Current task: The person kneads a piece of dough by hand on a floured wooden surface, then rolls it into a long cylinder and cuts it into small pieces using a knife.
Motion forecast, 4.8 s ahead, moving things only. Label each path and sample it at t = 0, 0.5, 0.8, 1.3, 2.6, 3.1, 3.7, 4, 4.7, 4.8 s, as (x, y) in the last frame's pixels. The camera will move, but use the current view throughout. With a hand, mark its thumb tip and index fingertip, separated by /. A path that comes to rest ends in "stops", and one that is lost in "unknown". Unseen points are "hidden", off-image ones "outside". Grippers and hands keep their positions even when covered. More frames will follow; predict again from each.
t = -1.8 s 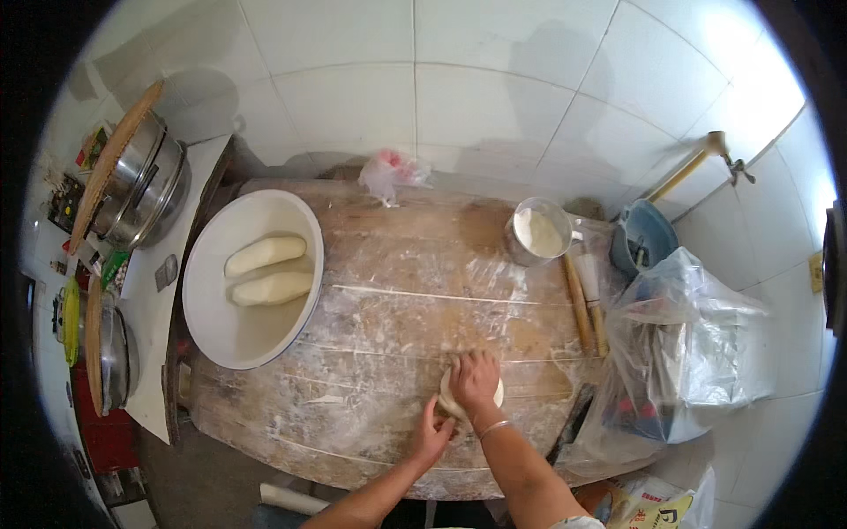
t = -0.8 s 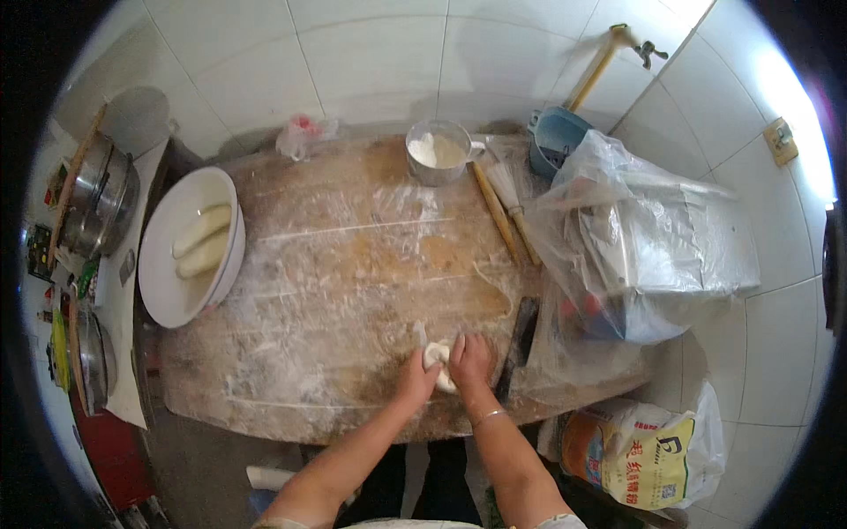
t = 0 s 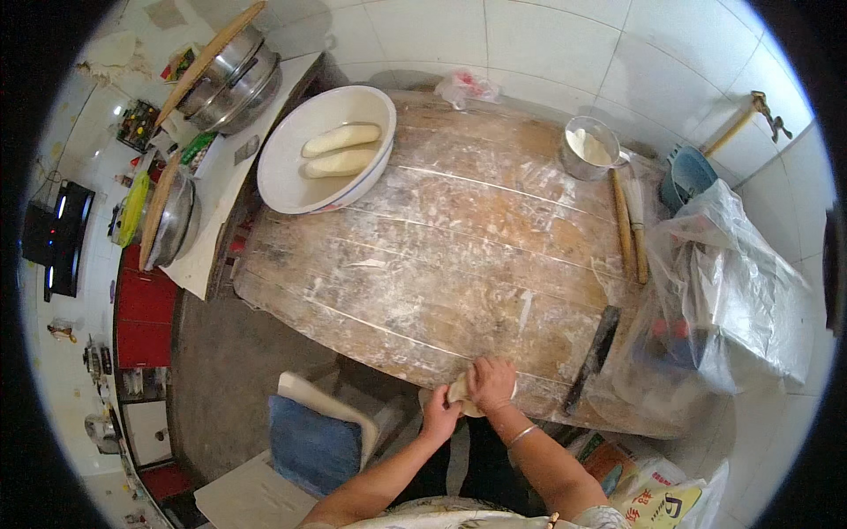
piece of white dough: (470, 393) (455, 334) (476, 340) (477, 354) (423, 317) (410, 270) (390, 269) (445, 273) (469, 286) (466, 281)
left hand: (459, 400)/(453, 388) (444, 335)/(447, 319) (448, 356)/(439, 342) (470, 356)/(467, 337) (421, 316)/(416, 296) (400, 283)/(391, 263) (376, 282)/(370, 276) (435, 285)/(429, 266) (463, 277)/(462, 267) (463, 285)/(459, 274)
right hand: (470, 368)/(475, 367) (453, 292)/(463, 304) (457, 309)/(464, 314) (489, 331)/(491, 330) (422, 292)/(428, 291) (402, 232)/(414, 244) (357, 248)/(371, 252) (440, 239)/(444, 245) (467, 256)/(474, 258) (473, 254)/(478, 256)

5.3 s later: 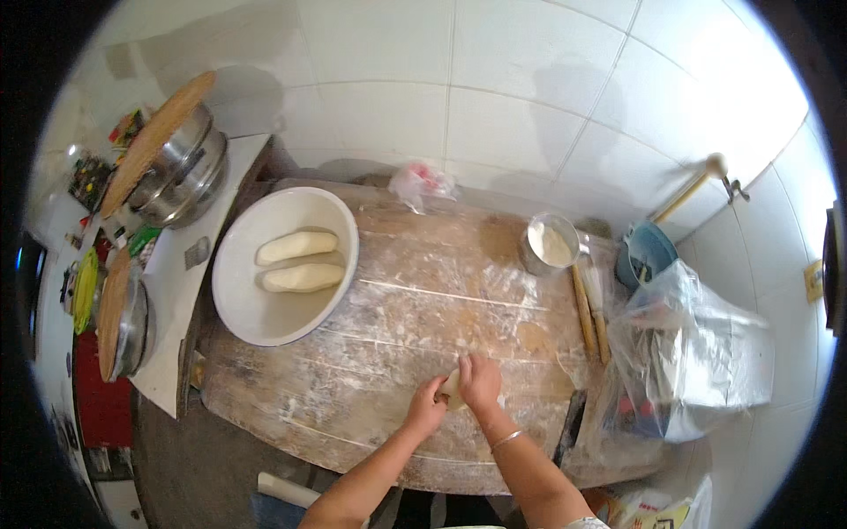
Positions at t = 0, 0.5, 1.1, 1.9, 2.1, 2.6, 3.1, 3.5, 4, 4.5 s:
piece of white dough: (454, 389) (448, 374) (456, 399) (473, 393) (464, 377) (468, 397) (467, 363) (465, 360) (450, 389) (454, 372)
left hand: (442, 395)/(442, 379) (446, 383)/(438, 371) (446, 386)/(442, 368) (474, 374)/(473, 348) (473, 352)/(470, 327) (492, 414)/(477, 381) (497, 354)/(489, 321) (495, 366)/(489, 337) (489, 393)/(482, 358) (482, 349)/(463, 319)
right hand: (460, 362)/(463, 361) (460, 350)/(464, 353) (454, 365)/(458, 370) (495, 365)/(508, 342) (511, 367)/(528, 345) (505, 405)/(521, 384) (499, 412)/(519, 386) (507, 401)/(523, 378) (503, 408)/(519, 385) (509, 404)/(523, 383)

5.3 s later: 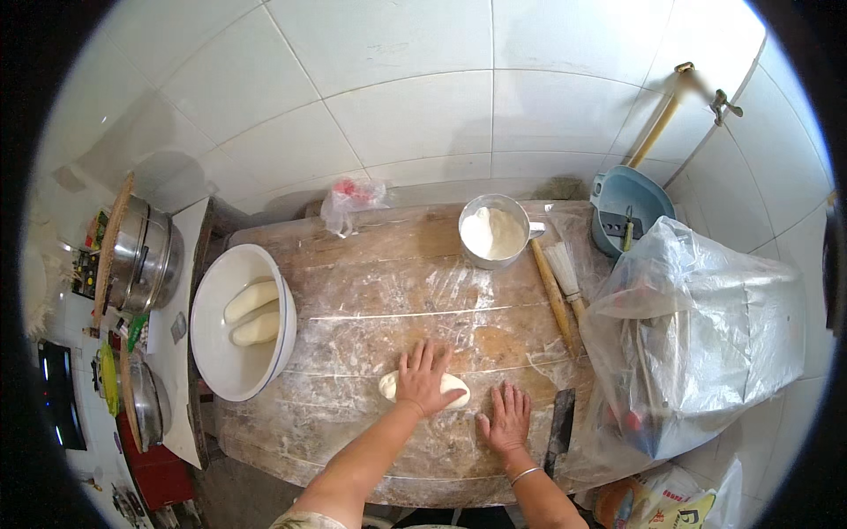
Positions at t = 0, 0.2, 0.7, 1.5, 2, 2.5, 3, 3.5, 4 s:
piece of white dough: (423, 390) (430, 373) (420, 427) (435, 388) (438, 412) (434, 379) (439, 418) (443, 388) (441, 406)
left hand: (462, 387)/(446, 345) (462, 336)/(444, 302) (446, 455)/(432, 419) (437, 358)/(419, 332) (435, 431)/(421, 401) (430, 354)/(423, 326) (449, 446)/(438, 415) (457, 377)/(452, 349) (438, 412)/(431, 384)
right hand: (481, 415)/(496, 389) (482, 416)/(497, 388) (491, 404)/(503, 382) (488, 397)/(507, 371) (441, 430)/(451, 400) (439, 358)/(451, 331) (449, 451)/(449, 426) (460, 388)/(463, 360) (454, 403)/(453, 378)

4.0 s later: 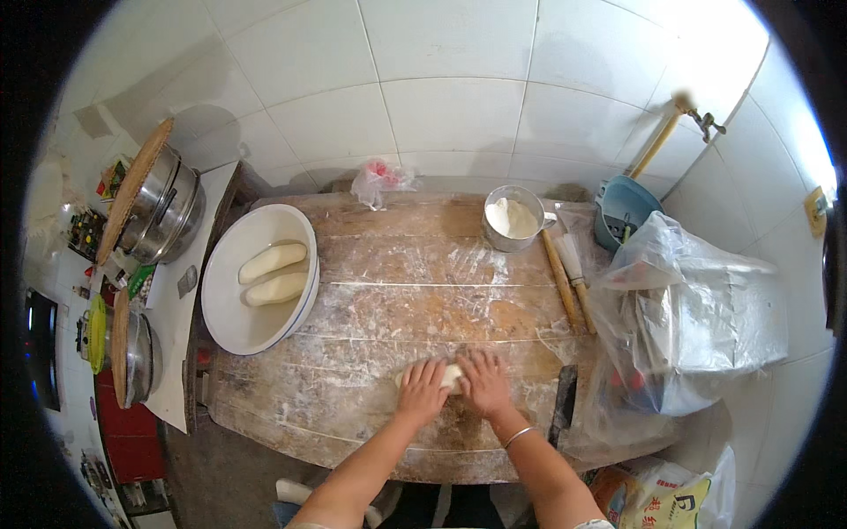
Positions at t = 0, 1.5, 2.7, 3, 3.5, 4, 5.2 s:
left hand: (446, 386)/(441, 358) (466, 388)/(453, 355) (441, 393)/(428, 361) (435, 346)/(424, 316) (470, 384)/(449, 349) (461, 376)/(443, 339) (432, 387)/(421, 363)
right hand: (463, 378)/(463, 353) (471, 387)/(477, 361) (457, 386)/(468, 356) (466, 340)/(479, 314) (453, 384)/(457, 355) (465, 373)/(475, 344) (428, 378)/(438, 350)

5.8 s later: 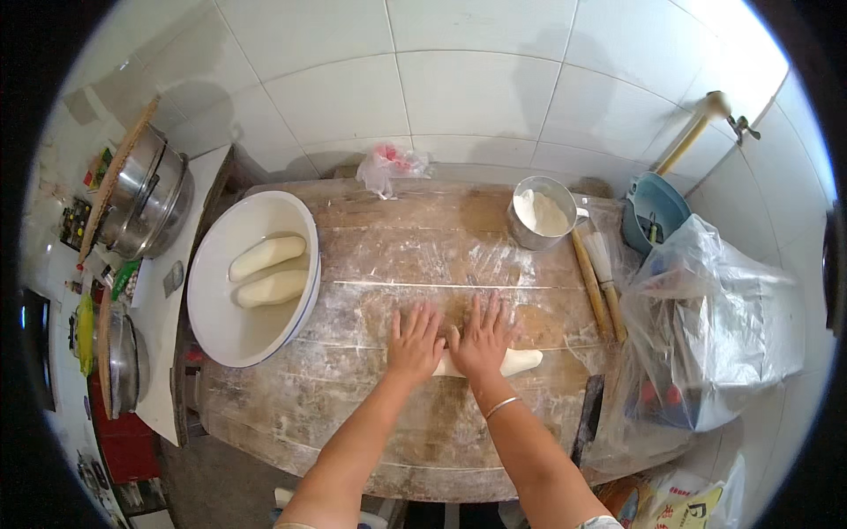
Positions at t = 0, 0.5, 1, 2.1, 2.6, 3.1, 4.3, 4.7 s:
piece of white dough: (463, 362) (461, 403) (464, 365) (468, 380) (474, 374) (466, 397) (467, 405) (469, 376)
left hand: (443, 340)/(436, 308) (434, 417)/(413, 379) (415, 326)/(392, 296) (480, 364)/(464, 324) (473, 372)/(455, 335) (451, 405)/(439, 378) (425, 411)/(409, 376) (499, 349)/(484, 315)
right hand: (456, 327)/(482, 296) (471, 427)/(493, 392) (489, 333)/(511, 298) (502, 374)/(519, 342) (510, 370)/(524, 336) (464, 400)/(480, 369) (490, 403)/(512, 371) (504, 350)/(519, 323)

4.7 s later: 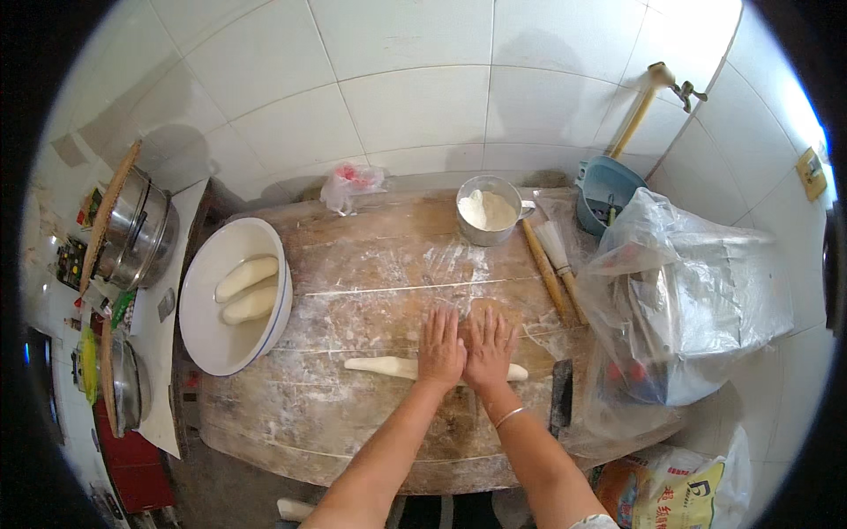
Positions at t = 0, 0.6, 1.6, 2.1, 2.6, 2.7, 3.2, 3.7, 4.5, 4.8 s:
piece of white dough: (435, 370) (439, 389) (431, 404) (418, 370) (425, 419) (423, 408) (423, 378) (433, 413) (427, 408) (421, 426)
left hand: (461, 342)/(444, 312) (443, 386)/(423, 351) (412, 417)/(398, 392) (393, 340)/(375, 315) (386, 435)/(368, 403) (383, 417)/(363, 385) (439, 341)/(425, 313) (421, 434)/(401, 398) (387, 429)/(365, 399) (393, 421)/(381, 399)
right hand: (467, 343)/(479, 316) (486, 388)/(504, 358) (417, 408)/(436, 377) (409, 335)/(428, 303) (437, 439)/(452, 403) (437, 411)/(455, 375) (444, 343)/(458, 315) (470, 422)/(489, 389) (474, 384)/(483, 350) (432, 414)/(442, 380)

